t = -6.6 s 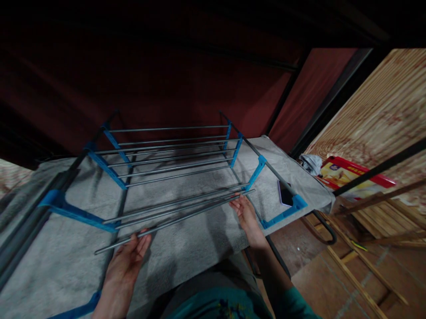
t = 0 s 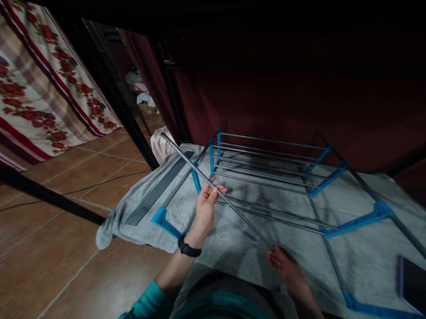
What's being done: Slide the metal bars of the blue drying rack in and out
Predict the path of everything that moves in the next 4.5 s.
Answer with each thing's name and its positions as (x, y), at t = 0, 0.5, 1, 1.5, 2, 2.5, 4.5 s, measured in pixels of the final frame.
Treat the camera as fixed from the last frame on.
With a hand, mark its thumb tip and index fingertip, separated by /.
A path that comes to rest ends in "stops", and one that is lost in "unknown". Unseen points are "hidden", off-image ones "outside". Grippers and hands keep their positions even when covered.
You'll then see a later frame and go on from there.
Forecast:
gray metal rod: (215, 189) (213, 180) (264, 153) (248, 212) (250, 222) (251, 221) (249, 218)
left hand: (219, 186)/(216, 180) (233, 201)/(230, 193) (233, 209)/(236, 203) (226, 219)/(226, 215) (229, 223)/(230, 223) (221, 220)/(220, 217) (200, 205)/(197, 203)
right hand: (276, 248)/(273, 251) (259, 246)/(257, 249) (269, 242)/(265, 239) (303, 227)/(301, 223) (341, 229)/(333, 227) (345, 235)/(347, 237) (340, 245)/(345, 245)

